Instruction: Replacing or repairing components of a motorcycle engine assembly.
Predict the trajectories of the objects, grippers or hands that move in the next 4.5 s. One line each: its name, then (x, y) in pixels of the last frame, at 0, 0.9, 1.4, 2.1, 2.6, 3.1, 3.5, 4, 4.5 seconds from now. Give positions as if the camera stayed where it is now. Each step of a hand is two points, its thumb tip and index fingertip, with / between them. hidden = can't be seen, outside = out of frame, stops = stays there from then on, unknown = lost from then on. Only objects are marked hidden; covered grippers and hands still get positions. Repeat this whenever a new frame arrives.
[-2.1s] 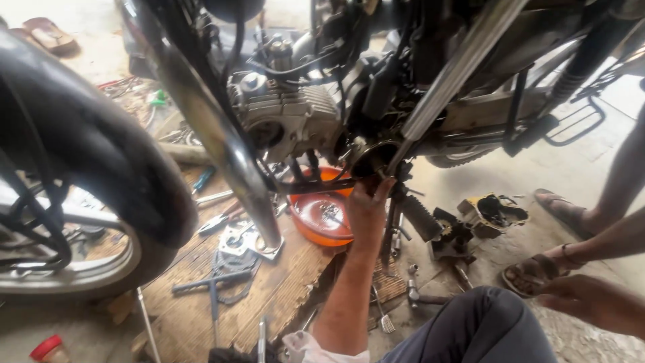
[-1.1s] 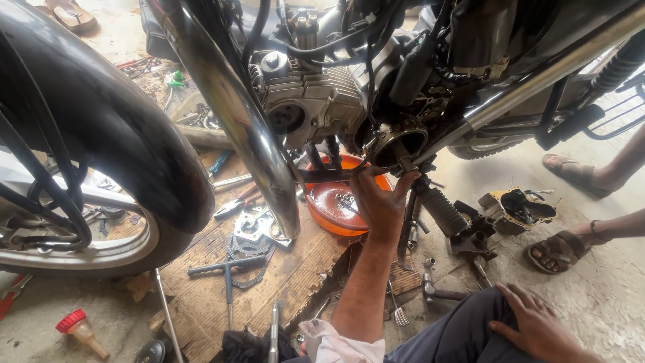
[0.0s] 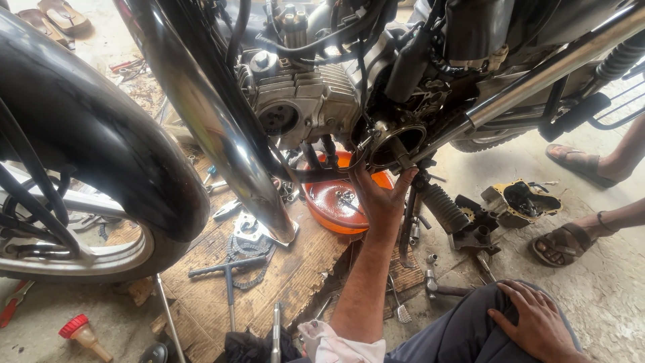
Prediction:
steel socket wrench bar: (445, 138) (447, 141) (444, 150) (451, 145) (450, 150) (448, 151) (448, 150) (414, 163) (407, 167)
right hand: (492, 313)/(502, 280) (490, 313)/(501, 282) (491, 316)/(503, 284) (491, 317)/(502, 283) (491, 319)/(501, 285) (491, 317)/(501, 283) (490, 318)/(501, 284) (490, 316)/(501, 283) (491, 222)/(522, 172)

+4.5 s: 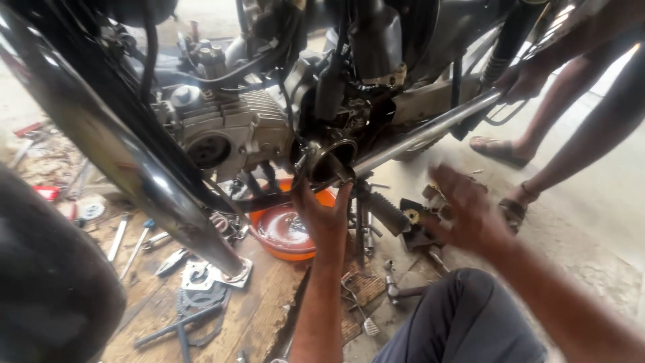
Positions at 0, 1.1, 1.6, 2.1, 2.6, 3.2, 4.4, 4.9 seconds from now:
steel socket wrench bar: (343, 180) (380, 157) (407, 148) (385, 205) (390, 118) (379, 104) (375, 96) (370, 95)
left hand: (350, 185)/(305, 168) (350, 183)/(306, 170) (357, 190)/(341, 180) (345, 246)/(329, 229) (359, 199)/(351, 199) (354, 187)/(350, 194) (352, 182)/(350, 180) (350, 180)/(353, 180)
right hand: (424, 218)/(439, 170) (410, 180)/(393, 180) (410, 150)/(396, 161) (389, 204)/(369, 216) (398, 134)/(373, 171) (372, 145)/(355, 159) (352, 135)/(348, 140) (349, 135)/(345, 137)

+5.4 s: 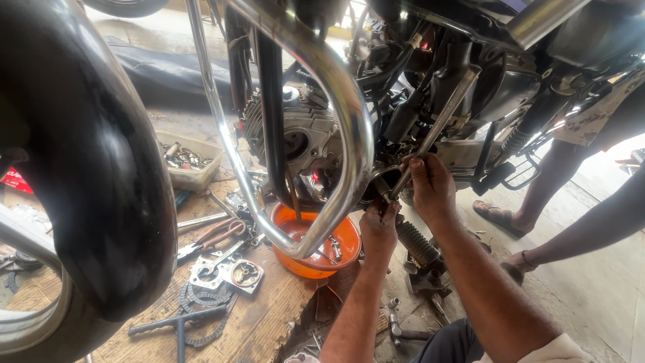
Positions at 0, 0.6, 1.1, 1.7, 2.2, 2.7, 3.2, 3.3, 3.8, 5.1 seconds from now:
steel socket wrench bar: (435, 131) (435, 134) (432, 137) (426, 151) (405, 183) (388, 206) hidden hidden hidden hidden
long chrome pipe: (546, 18) (546, 18) (546, 18) (512, 55) (473, 84) (454, 111) (465, 163) stops
right hand: (415, 160)/(406, 163) (416, 162)/(406, 165) (424, 159)/(423, 151) (495, 52)/(501, 34) (431, 122)/(460, 92) (397, 176)/(417, 152) (428, 238)/(439, 220) (419, 254)/(434, 231) (423, 283)/(431, 260) (444, 293)/(448, 290)

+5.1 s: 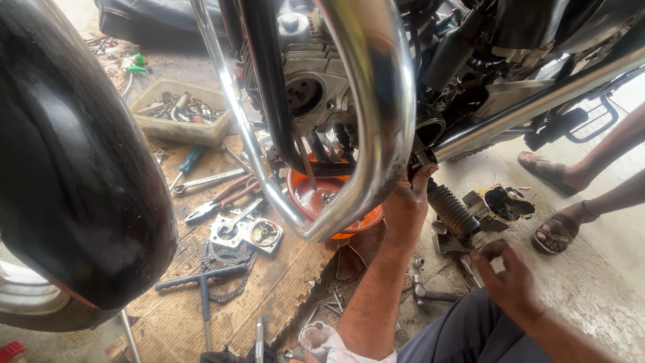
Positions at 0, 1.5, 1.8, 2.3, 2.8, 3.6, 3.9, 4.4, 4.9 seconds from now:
steel socket wrench bar: hidden hidden hidden (431, 160) (472, 147) (558, 142) (547, 90) (506, 75) (483, 78)
left hand: (435, 168)/(424, 164) (434, 167)/(418, 166) (432, 167)/(418, 169) (432, 165)/(408, 150) (431, 164)/(412, 158) (498, 202)/(471, 189) (470, 186)/(453, 168) (436, 169)/(435, 172) (430, 171)/(439, 161)
right hand: (474, 259)/(480, 255) (453, 236)/(466, 208) (456, 225)/(465, 202) (465, 163)/(446, 161) (447, 147)/(439, 146) (534, 162)/(504, 176) (534, 118)/(492, 138) (482, 114)/(457, 126) (452, 133)/(446, 131)

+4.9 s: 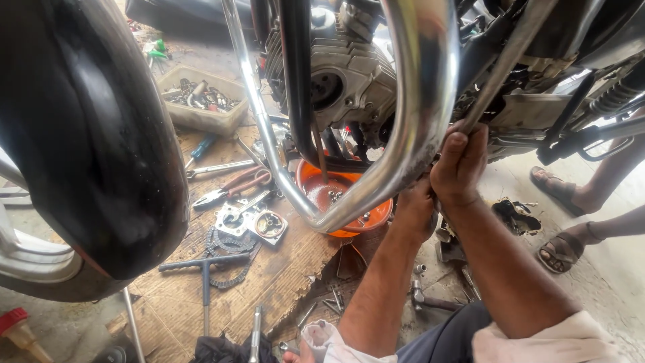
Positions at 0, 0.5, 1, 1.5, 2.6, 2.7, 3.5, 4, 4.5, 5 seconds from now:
steel socket wrench bar: (494, 85) (502, 78) (505, 79) (504, 79) (491, 84) (492, 85) (493, 84) (459, 137) hidden hidden
left hand: (435, 171)/(444, 163) (431, 167)/(444, 161) (440, 168)/(441, 168) (445, 165)/(447, 177) stops
right hand: (460, 133)/(454, 133) (461, 130)/(453, 130) (462, 131)/(463, 119) (450, 217)/(460, 200) (446, 214)/(460, 203) (447, 214)/(460, 203) (448, 214)/(461, 202) (449, 214)/(461, 203) (451, 215)/(474, 196) (485, 175)/(501, 151)

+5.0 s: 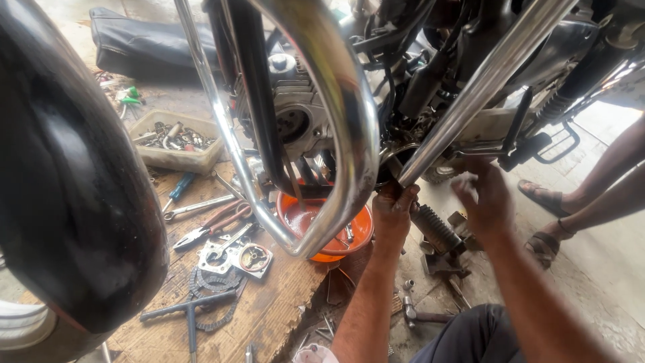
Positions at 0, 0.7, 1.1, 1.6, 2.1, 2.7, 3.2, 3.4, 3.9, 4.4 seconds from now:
long chrome pipe: (486, 86) (498, 90) (500, 102) (502, 114) (499, 114) (498, 118) (500, 127) (499, 130) (501, 143) (500, 147)
left hand: (416, 187)/(414, 190) (424, 188)/(413, 176) (424, 187)/(417, 182) (424, 185)/(416, 179) (425, 184)/(419, 183) (424, 185)/(416, 176) (426, 184)/(416, 172) stops
right hand: (449, 187)/(460, 163) (428, 154)/(436, 148) (442, 150)/(442, 148) (448, 150)/(443, 154) (447, 150)/(443, 154) (447, 152)/(441, 155) (451, 153)/(442, 160) (452, 155)/(439, 163) (452, 159)/(432, 167) (450, 160)/(431, 174)

